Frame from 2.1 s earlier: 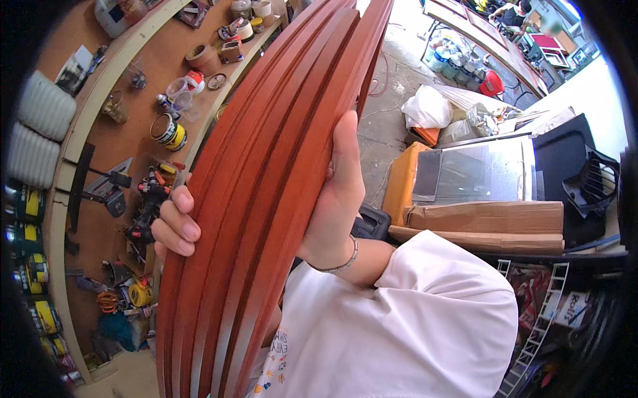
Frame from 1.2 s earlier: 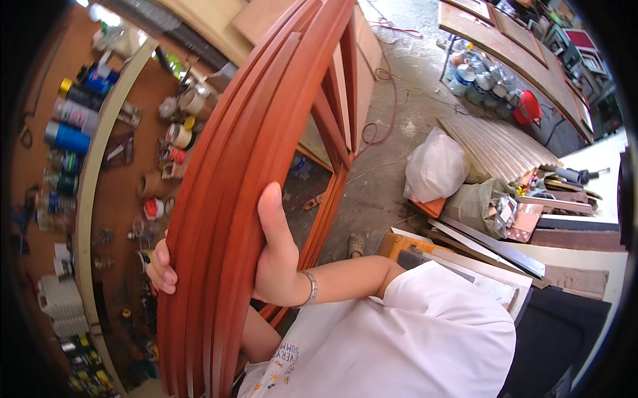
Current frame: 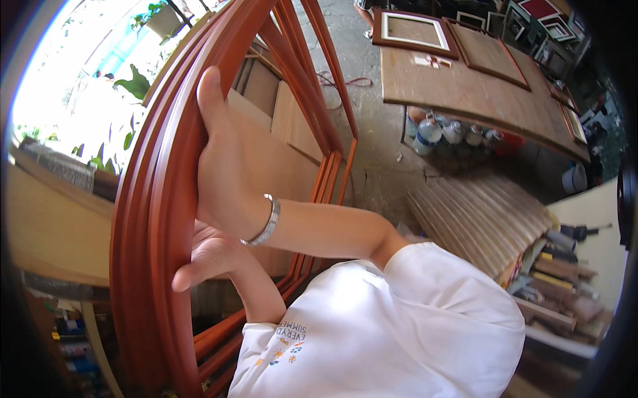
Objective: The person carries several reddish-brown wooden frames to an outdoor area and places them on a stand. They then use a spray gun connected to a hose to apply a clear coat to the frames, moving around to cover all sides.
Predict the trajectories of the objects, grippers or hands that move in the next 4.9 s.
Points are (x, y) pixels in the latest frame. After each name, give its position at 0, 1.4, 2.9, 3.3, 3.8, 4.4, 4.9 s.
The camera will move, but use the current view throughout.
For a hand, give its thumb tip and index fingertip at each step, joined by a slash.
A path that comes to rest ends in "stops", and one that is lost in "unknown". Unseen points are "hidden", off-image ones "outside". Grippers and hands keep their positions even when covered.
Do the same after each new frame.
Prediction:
stack of reddish-brown wooden frames: (159, 199) outside outside outside outside outside outside
left hand: (176, 284)/(134, 238) outside outside outside outside outside outside
right hand: (219, 75)/(173, 93) outside outside outside outside outside outside

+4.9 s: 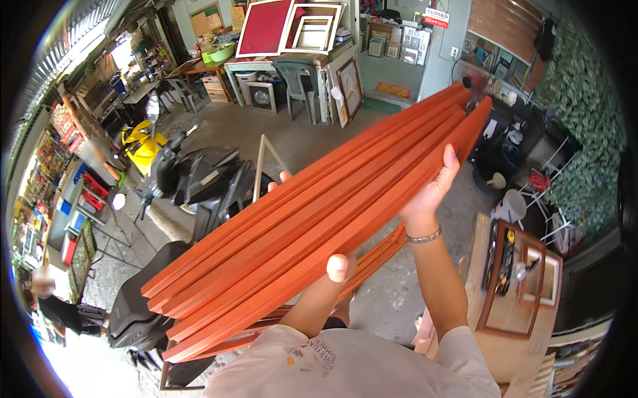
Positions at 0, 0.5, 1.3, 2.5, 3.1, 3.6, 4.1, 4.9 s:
stack of reddish-brown wooden frames: (319, 219) (362, 127) (335, 72) (278, 95) (282, 92) (286, 94) (286, 99) (291, 103)
left hand: (341, 245)/(277, 186) (384, 77)/(370, 60) (306, 49)/(308, 45) (249, 66)/(261, 63) (256, 68)/(267, 65) (265, 72)/(272, 69) (267, 78)/(274, 75) (273, 84)/(281, 83)
right hand: (455, 151)/(425, 126) (441, 62)/(429, 55) (375, 42)/(369, 41) (289, 81)/(293, 82) (294, 72)/(296, 74) (299, 71)/(301, 74) (301, 73)/(303, 79) (306, 80)/(304, 81)

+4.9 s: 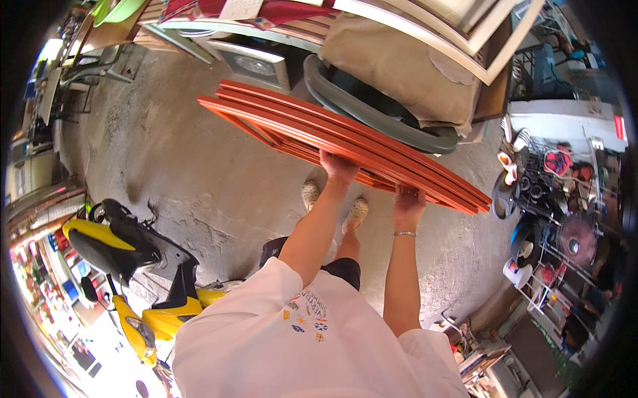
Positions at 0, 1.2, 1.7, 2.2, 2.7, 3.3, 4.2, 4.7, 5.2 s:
stack of reddish-brown wooden frames: (351, 144) (362, 133) (362, 133) (362, 133) (362, 133) hidden hidden hidden hidden
single reddish-brown wooden frame: hidden (336, 187) (374, 244) (441, 289) (475, 342) (462, 380) (405, 392) (405, 386) (411, 382)
left hand: (323, 141)/(342, 128) (308, 169)/(317, 173) (336, 217)/(348, 225) (427, 288)/(430, 288) (505, 333)/(500, 329) (482, 356)/(482, 353) (445, 366)/(444, 360) (441, 378)/(439, 374) (439, 378)/(438, 374)
right hand: (426, 187)/(418, 180) (404, 210)/(399, 209) (438, 263)/(425, 256) (462, 304)/(457, 298) (471, 359)/(469, 354) (448, 397)/(449, 394) outside (401, 397)/outside (407, 393)/(410, 395)

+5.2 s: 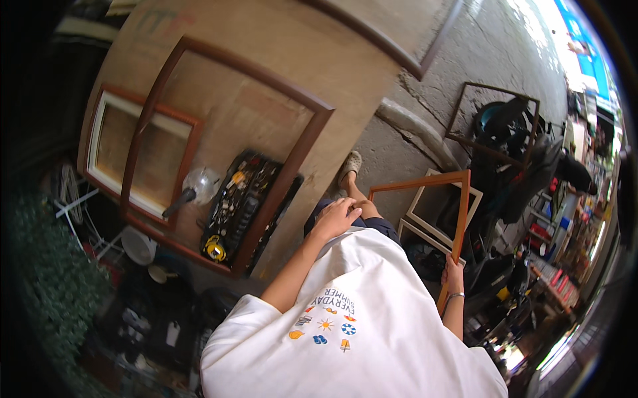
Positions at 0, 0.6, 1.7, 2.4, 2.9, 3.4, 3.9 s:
single reddish-brown wooden frame: (424, 234) (486, 181) (537, 36) outside outside hidden hidden
left hand: (359, 209)/(353, 201) (413, 164)/(403, 159) (557, 59)/(555, 58) outside outside outside outside
right hand: (448, 252)/(449, 267) (484, 207)/(480, 221) (516, 100)/(509, 106) (524, 38)/(524, 40) (540, 30)/(542, 34) (545, 14)/(547, 17) outside

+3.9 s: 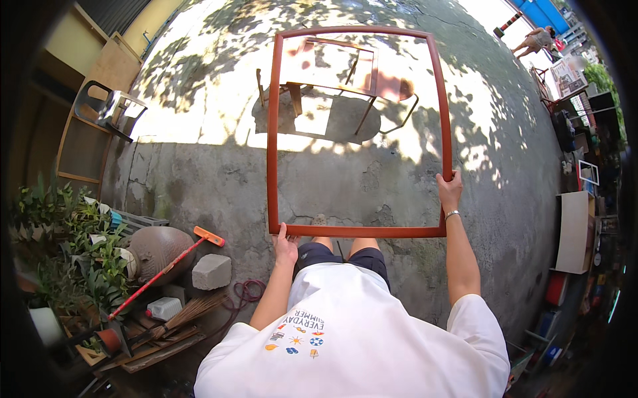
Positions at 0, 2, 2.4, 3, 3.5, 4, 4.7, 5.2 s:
single reddish-brown wooden frame: (359, 132) (338, 68) stops
left hand: (282, 224)/(281, 224) (349, 257)/(354, 254) (339, 297)/(343, 291) (333, 334)/(336, 327) outside/(294, 394) outside/(245, 396) (156, 384)/(155, 379) (124, 352)/(118, 352)

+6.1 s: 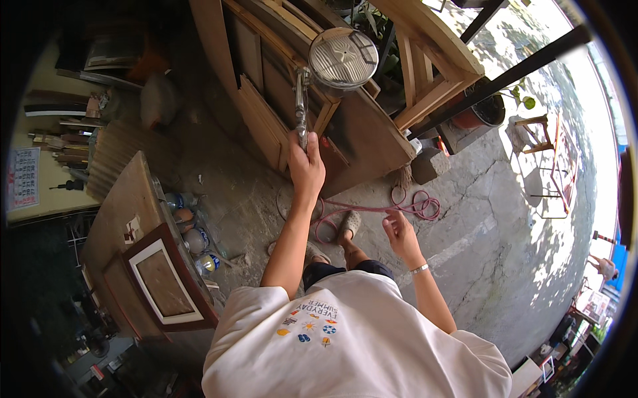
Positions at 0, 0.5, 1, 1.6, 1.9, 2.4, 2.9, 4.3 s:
metal spray gun with cup: (324, 75) (354, 253) (430, 362) outside outside (548, 384) (580, 339) (611, 206)
red air hose: (389, 209) (389, 209) (389, 209) (434, 321) (441, 344) (473, 353) (518, 328) (579, 252)
left hand: (315, 133)/(310, 136) (326, 260)/(331, 241) (378, 347)/(384, 334) (430, 363)/(431, 359) (437, 310)/(433, 306) (487, 298)/(480, 296) (525, 284)/(520, 284) (572, 255)/(569, 261)
right hand: (385, 224)/(389, 214) (311, 283)/(346, 247) (376, 337)/(397, 330) outside outside (543, 379)/(540, 377) (575, 336)/(572, 334) (607, 210)/(605, 210)

